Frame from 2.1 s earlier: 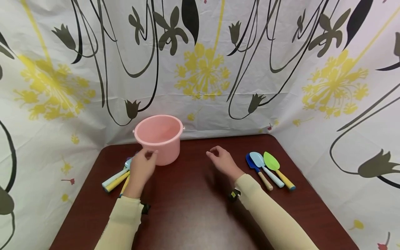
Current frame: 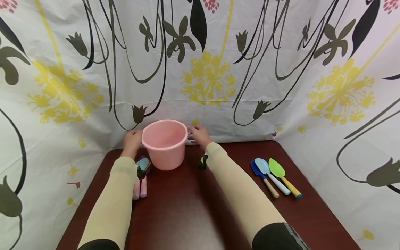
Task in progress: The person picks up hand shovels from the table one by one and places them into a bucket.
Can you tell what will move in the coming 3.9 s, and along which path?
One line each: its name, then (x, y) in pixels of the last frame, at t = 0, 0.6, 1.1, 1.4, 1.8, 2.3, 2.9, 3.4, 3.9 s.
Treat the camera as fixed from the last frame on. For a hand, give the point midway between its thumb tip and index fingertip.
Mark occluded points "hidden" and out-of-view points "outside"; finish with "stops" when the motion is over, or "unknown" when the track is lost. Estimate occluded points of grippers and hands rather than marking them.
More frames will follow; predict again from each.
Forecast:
pink plastic bucket: (166, 144) (166, 145) (166, 145) (166, 145) (170, 146) (179, 146) (192, 151) (199, 158) (203, 166)
left hand: (145, 132) (146, 131) (146, 131) (147, 131) (150, 133) (159, 136) (172, 140) (178, 145) (181, 153)
right hand: (192, 128) (190, 129) (189, 130) (190, 129) (193, 129) (203, 131) (217, 134) (224, 142) (229, 150)

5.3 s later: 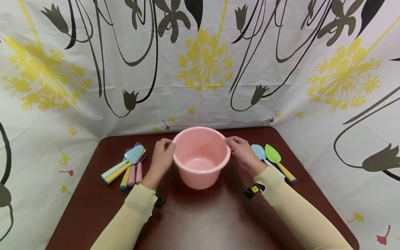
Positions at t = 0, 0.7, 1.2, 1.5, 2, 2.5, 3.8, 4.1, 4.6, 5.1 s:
left hand: (177, 143) (182, 135) stops
right hand: (228, 141) (228, 139) (239, 142) (258, 145) (285, 155) (289, 166) (288, 171) (289, 169) (289, 167) (289, 165)

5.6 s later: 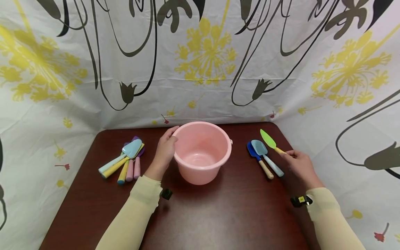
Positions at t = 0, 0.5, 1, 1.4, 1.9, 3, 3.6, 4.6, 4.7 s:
green shovel with yellow handle: (276, 149) (263, 139) (250, 135) (240, 135) (228, 138) (206, 148) (202, 153) (201, 160) (201, 160)
right hand: (286, 154) (276, 146) (263, 142) (254, 140) (242, 143) (219, 147) (212, 151) (208, 158) (208, 158)

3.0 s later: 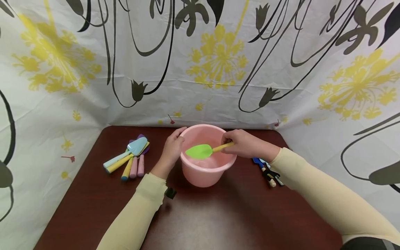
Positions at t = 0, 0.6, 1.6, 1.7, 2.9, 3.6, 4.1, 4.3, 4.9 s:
green shovel with yellow handle: (213, 150) (209, 155) (207, 162) (207, 162) (210, 165) stops
right hand: (226, 150) (219, 154) (214, 160) (214, 160) (219, 165) (215, 161) (219, 150) (225, 144) (267, 145)

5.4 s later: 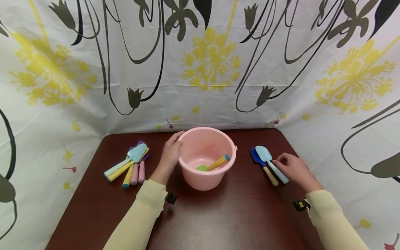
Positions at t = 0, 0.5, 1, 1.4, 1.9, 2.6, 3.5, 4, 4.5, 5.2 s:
light blue shovel: (270, 163) (270, 163) (270, 163) (269, 162) (268, 161) (268, 161) (268, 159) (268, 155) (268, 144) (246, 137)
right hand: (279, 163) (280, 170) (281, 173) (280, 174) (280, 174) (280, 173) (280, 167) (282, 161) (282, 153) (269, 146)

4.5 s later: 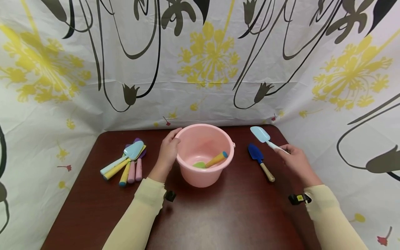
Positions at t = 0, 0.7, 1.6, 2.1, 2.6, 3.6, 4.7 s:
light blue shovel: (268, 142) (252, 136) (224, 140) (213, 143) (206, 148) (201, 153) (199, 158)
right hand: (280, 150) (267, 143) (239, 145) (227, 147) (217, 149) (210, 155) (208, 160)

